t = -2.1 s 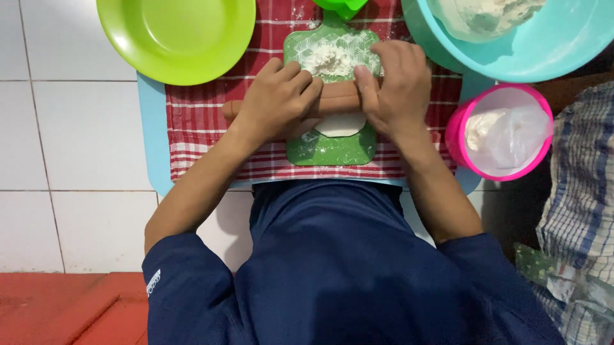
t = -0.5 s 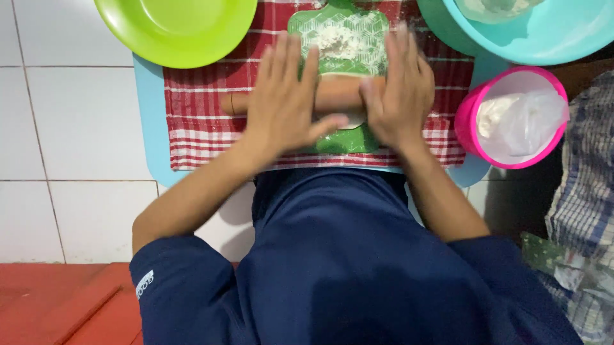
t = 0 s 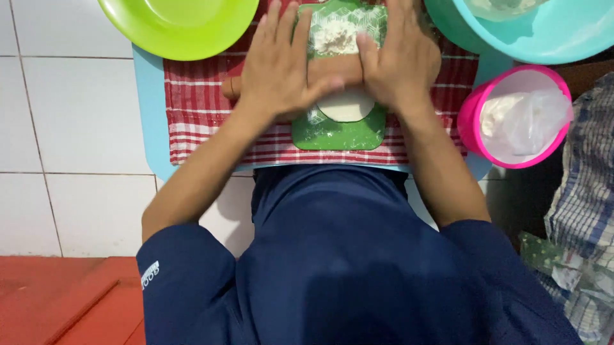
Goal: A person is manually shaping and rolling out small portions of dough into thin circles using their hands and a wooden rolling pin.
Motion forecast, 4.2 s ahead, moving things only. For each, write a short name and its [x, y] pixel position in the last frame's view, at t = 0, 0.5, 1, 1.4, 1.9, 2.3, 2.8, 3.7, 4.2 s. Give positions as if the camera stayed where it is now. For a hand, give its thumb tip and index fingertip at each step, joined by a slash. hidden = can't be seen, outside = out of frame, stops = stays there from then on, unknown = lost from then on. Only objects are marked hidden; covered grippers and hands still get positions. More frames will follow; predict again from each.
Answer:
wooden rolling pin: [330, 74] [327, 89] [329, 127] [333, 136] [330, 125] [330, 120] [335, 116] [350, 129] [314, 48]
flat dough circle: [344, 98] [344, 98] [345, 121] [350, 129] [338, 105] [339, 92] [341, 96] [390, 80] [343, 101]
left hand: [344, 77]/[304, 11] [343, 107]/[298, 33] [340, 188]/[300, 113] [319, 159]/[315, 108] [310, 146]/[322, 90] [316, 141]/[320, 99] [313, 141]/[302, 103] [297, 100]/[297, 91] [293, 73]/[258, 46]
right hand: [361, 36]/outside [364, 63]/[385, 22] [355, 140]/[386, 103] [350, 146]/[368, 91] [349, 114]/[340, 103] [352, 107]/[346, 96] [353, 106]/[347, 95] [428, 49]/[409, 58] [369, 94]/[369, 72]

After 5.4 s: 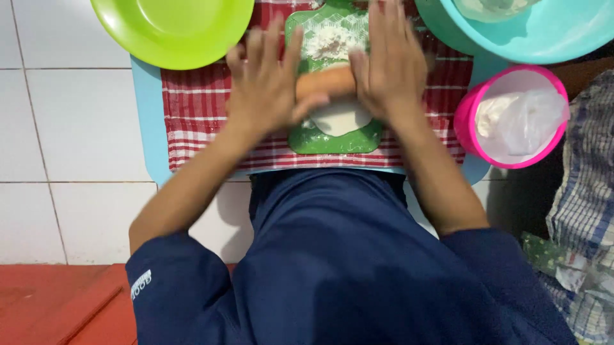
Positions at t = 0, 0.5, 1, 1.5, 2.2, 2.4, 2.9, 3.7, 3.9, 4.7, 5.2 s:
wooden rolling pin: [329, 83] [335, 118] [335, 103] [337, 132] [338, 135] [335, 138] [305, 170] [311, 88] [320, 93] [328, 106] [329, 123]
flat dough circle: [341, 107] [342, 109] [339, 92] [339, 92] [320, 102] [320, 104] [371, 95] [337, 119] [333, 115] stops
left hand: [329, 88]/[293, 23] [341, 168]/[304, 98] [340, 149]/[305, 76] [334, 196]/[311, 133] [323, 147]/[317, 122] [322, 138]/[318, 124] [261, 136]/[276, 130] [289, 106]/[277, 82] [302, 107]/[292, 84] [339, 111]/[303, 49] [347, 166]/[312, 91]
right hand: [354, 48]/outside [363, 116]/[394, 74] [357, 94]/[382, 52] [380, 137]/[389, 113] [328, 85]/[331, 76] [333, 91]/[335, 88] [394, 86]/[386, 83] [375, 116]/[380, 96] [392, 106]/[402, 86] [372, 81]/[389, 45] [364, 124]/[392, 82]

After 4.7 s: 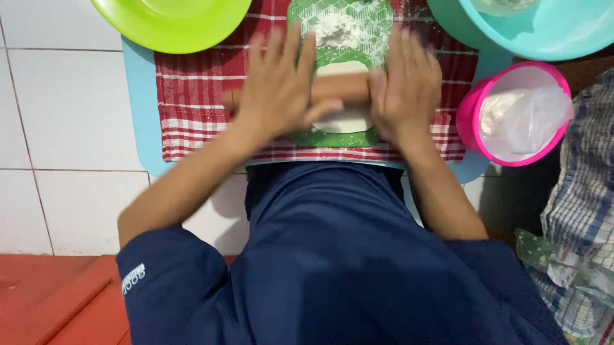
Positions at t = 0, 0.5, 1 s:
wooden rolling pin: [331, 91] [332, 110] [330, 62]
left hand: [342, 97]/[308, 30] [349, 154]/[316, 74] [335, 56]/outside
right hand: [378, 67]/[398, 29] [368, 112]/[398, 69] [375, 14]/[387, 6]

